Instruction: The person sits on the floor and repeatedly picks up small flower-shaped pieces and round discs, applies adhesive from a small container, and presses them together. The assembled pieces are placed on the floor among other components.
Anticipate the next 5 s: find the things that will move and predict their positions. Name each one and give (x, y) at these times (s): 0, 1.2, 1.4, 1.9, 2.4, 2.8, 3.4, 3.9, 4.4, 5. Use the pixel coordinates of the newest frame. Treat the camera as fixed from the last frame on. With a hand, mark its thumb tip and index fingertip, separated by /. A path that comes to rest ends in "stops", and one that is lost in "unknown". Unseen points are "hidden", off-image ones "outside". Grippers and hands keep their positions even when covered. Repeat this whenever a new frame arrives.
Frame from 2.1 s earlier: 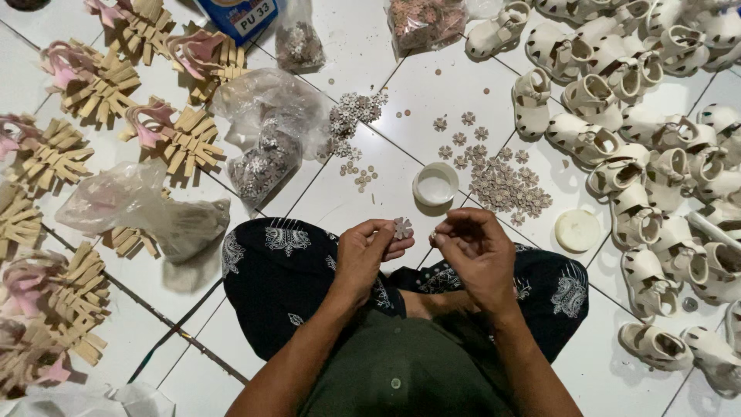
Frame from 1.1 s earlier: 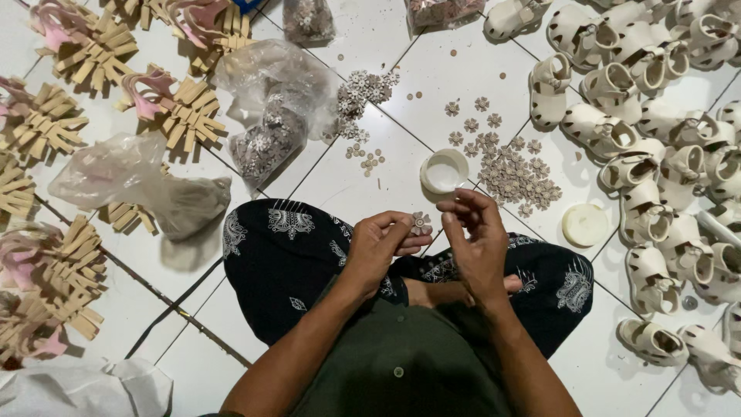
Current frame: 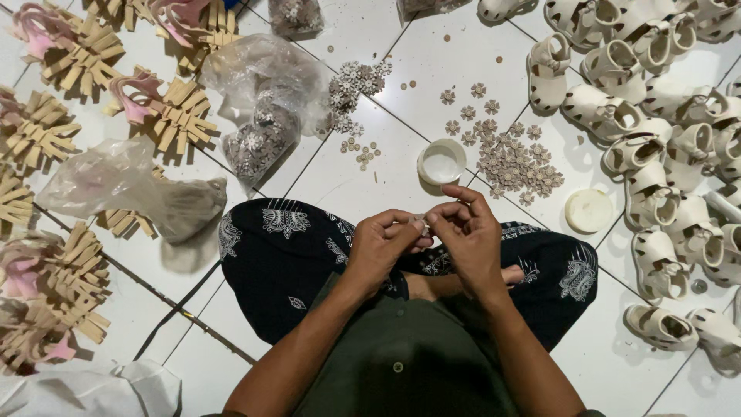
small flower cutout: (425, 227) (416, 230) (417, 234) (436, 207) hidden hidden hidden hidden hidden hidden
bunch of flower cutouts: (368, 78) (368, 78) (368, 78) (368, 78) (368, 78) (368, 78) (368, 78) (353, 90) (384, 185) (385, 182)
left hand: (418, 224)/(423, 225) (416, 229)/(419, 231) (414, 234)/(417, 238) (411, 230)/(409, 218) (367, 226)/(370, 223) (363, 205)/(366, 204) (356, 190)/(372, 201) (368, 191)/(377, 200) (359, 183)/(366, 188) (347, 188)/(355, 196)
right hand: (433, 217)/(443, 189) (426, 226)/(435, 196) (425, 227)/(431, 201) (449, 202)/(463, 183) (515, 122)/(528, 108) (496, 152)/(511, 136) (386, 129)/(398, 103) (374, 105)/(368, 74) (399, 199)/(398, 161) (404, 206)/(392, 175)

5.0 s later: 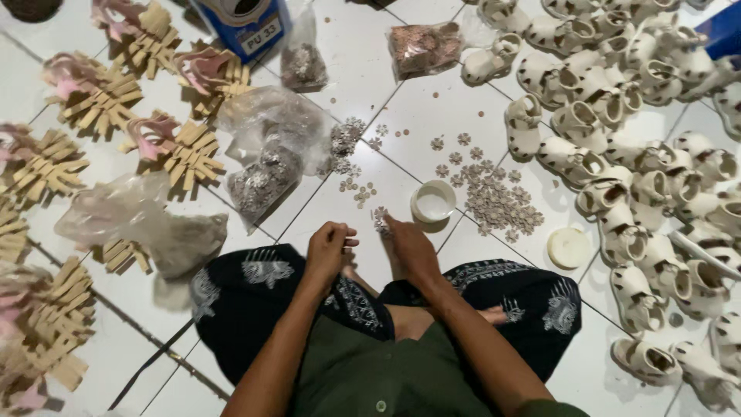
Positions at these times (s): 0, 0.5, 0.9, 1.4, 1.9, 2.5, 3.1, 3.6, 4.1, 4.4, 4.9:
small flower cutout: hidden hidden (398, 234) (366, 249) (369, 249) (376, 245) (385, 243) (388, 242) (390, 244) (390, 249) (362, 249)
left hand: (344, 226)/(351, 235) (355, 238)/(360, 237) (390, 234)/(393, 232) (359, 245)/(364, 244) (360, 246)/(368, 247) (365, 240)/(374, 243) (378, 241)/(386, 243) (380, 243)/(390, 243) (380, 243)/(390, 241) (378, 245)/(389, 248) (350, 248)/(363, 250)
right hand: (397, 244)/(386, 215) (393, 230)/(392, 207) (406, 239)/(410, 218) (416, 229)/(428, 209) (415, 230)/(429, 216) (431, 232)/(439, 224) (398, 265)/(387, 239) (398, 266)/(388, 240) (403, 267)/(397, 245) (420, 266)/(420, 246) (386, 205)/(391, 187)

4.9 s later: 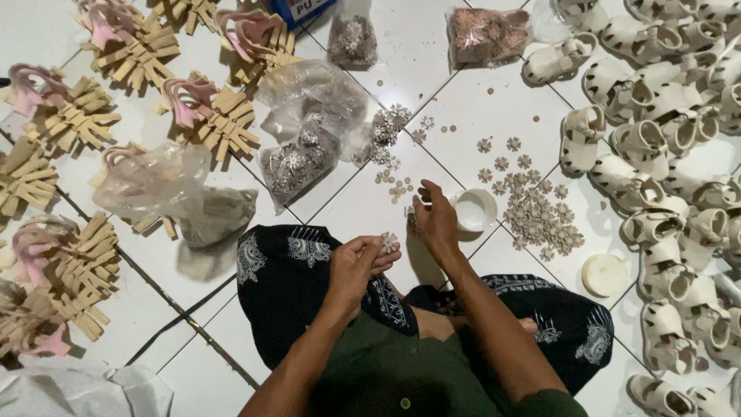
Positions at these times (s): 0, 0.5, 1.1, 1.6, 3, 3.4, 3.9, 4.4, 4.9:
small flower cutout: (389, 242) (382, 242) (380, 242) (402, 238) (426, 251) (424, 257) (429, 269) stops
small round disc: hidden hidden (412, 192) (436, 231) (426, 251) (424, 257) hidden hidden hidden
left hand: (377, 240)/(389, 243) (369, 240)/(381, 243) (370, 239)/(381, 242) (389, 236)/(400, 241) (413, 248)/(424, 251) (412, 250)/(424, 256) (424, 264)/(429, 264) (401, 245)/(424, 260) (424, 266)/(428, 270)
right hand: (417, 198)/(424, 179) (411, 189)/(413, 169) (410, 196)/(416, 177) (445, 231)/(451, 212) (448, 253)/(464, 229) (439, 254)/(451, 228) (438, 263)/(450, 237) (429, 265)/(443, 236) (437, 265)/(450, 236)

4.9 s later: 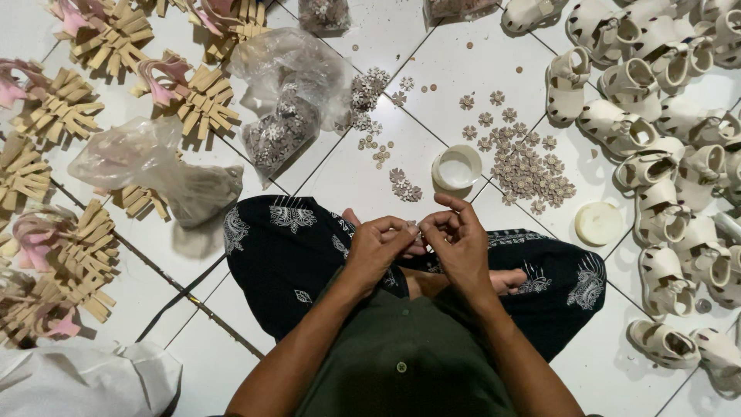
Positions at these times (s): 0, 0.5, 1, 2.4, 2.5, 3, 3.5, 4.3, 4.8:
small flower cutout: (415, 229) (414, 235) (507, 181) hidden hidden hidden hidden hidden hidden
small flower cutout: hidden hidden hidden hidden (404, 187) (410, 199) (387, 197) (384, 206) (409, 195)
left hand: (412, 229)/(418, 233) (411, 234)/(415, 237) (396, 232)/(399, 230) (376, 202)/(380, 210) (377, 202)/(379, 207) (405, 206)/(404, 199) (383, 199)/(386, 192) (375, 205)/(383, 203) (398, 196)/(407, 192)
right hand: (425, 227)/(437, 198) (420, 231)/(430, 204) (504, 178)/(523, 165) (408, 180)/(409, 160) (412, 184)/(416, 163) (418, 205)/(424, 181) (431, 190)/(438, 169) (440, 191)/(455, 185) (424, 223)/(421, 201)

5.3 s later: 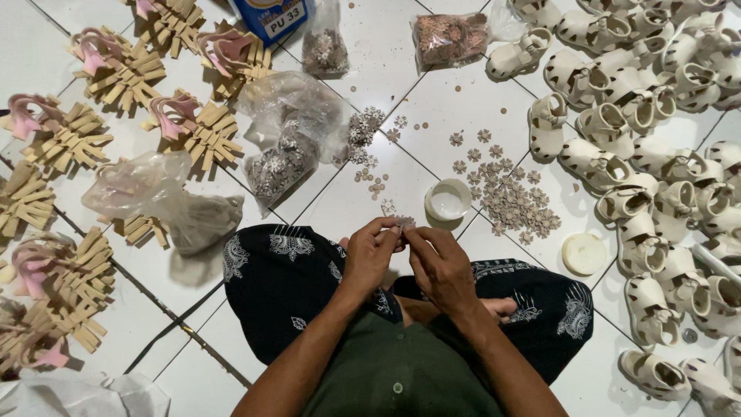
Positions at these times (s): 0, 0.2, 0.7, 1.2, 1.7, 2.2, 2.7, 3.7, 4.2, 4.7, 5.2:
small flower cutout: (405, 224) (405, 223) (404, 229) (394, 233) (389, 234) (398, 233) (398, 236) (360, 235) (359, 238) (384, 233) (398, 238)
small round disc: hidden hidden hidden hidden hidden hidden hidden hidden hidden (416, 223) (430, 241)
left hand: (397, 229)/(406, 223) (399, 229)/(407, 222) (397, 233)/(405, 225) (388, 233)/(396, 231) (380, 234)/(387, 231) (392, 236)/(399, 229) (395, 236)/(401, 231) (353, 237)/(361, 232) (350, 240)/(359, 235) (374, 235)/(382, 232) (388, 238)/(397, 234)
right hand: (413, 252)/(408, 228) (412, 251)/(409, 227) (416, 252)/(412, 231) (448, 224)/(460, 202) (439, 219)/(453, 209) (416, 255)/(410, 237) (410, 256)/(402, 232) (399, 200)/(404, 176) (387, 188)/(388, 173) (421, 221)/(431, 195) (435, 244)/(443, 218)

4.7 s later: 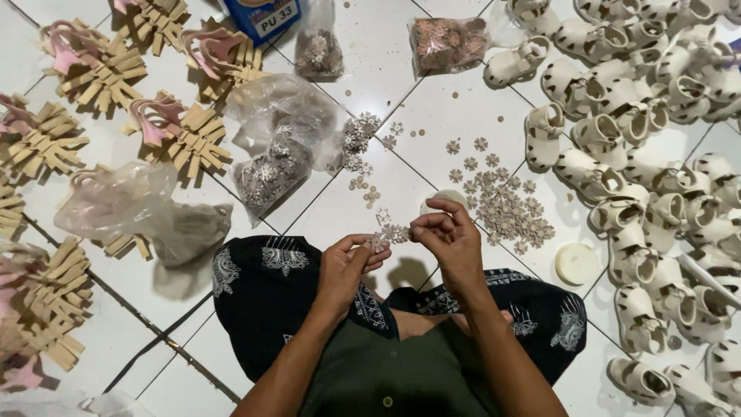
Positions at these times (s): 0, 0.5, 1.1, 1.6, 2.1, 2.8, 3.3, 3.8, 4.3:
small flower cutout: (379, 241) (393, 247) (403, 253) (408, 254) (409, 258) (408, 265) (408, 265) (408, 266) (477, 177)
small round disc: (412, 233) (426, 253) (407, 254) (408, 254) (409, 258) (408, 265) (408, 265) hidden hidden
left hand: (368, 243)/(376, 240) (383, 247)/(392, 243) (396, 249)/(402, 244) (395, 254)/(407, 250) (398, 257)/(411, 256) (393, 253)/(410, 261) (389, 251)/(410, 260) (406, 266)/(408, 271) (385, 260)/(388, 251)
right hand: (417, 231)/(428, 204) (431, 256)/(440, 230) (414, 256)/(428, 234) (427, 252)/(437, 227) (423, 257)/(434, 230) (425, 262)/(434, 237) (420, 267)/(434, 237) (417, 267)/(428, 240) (477, 170)/(492, 154)

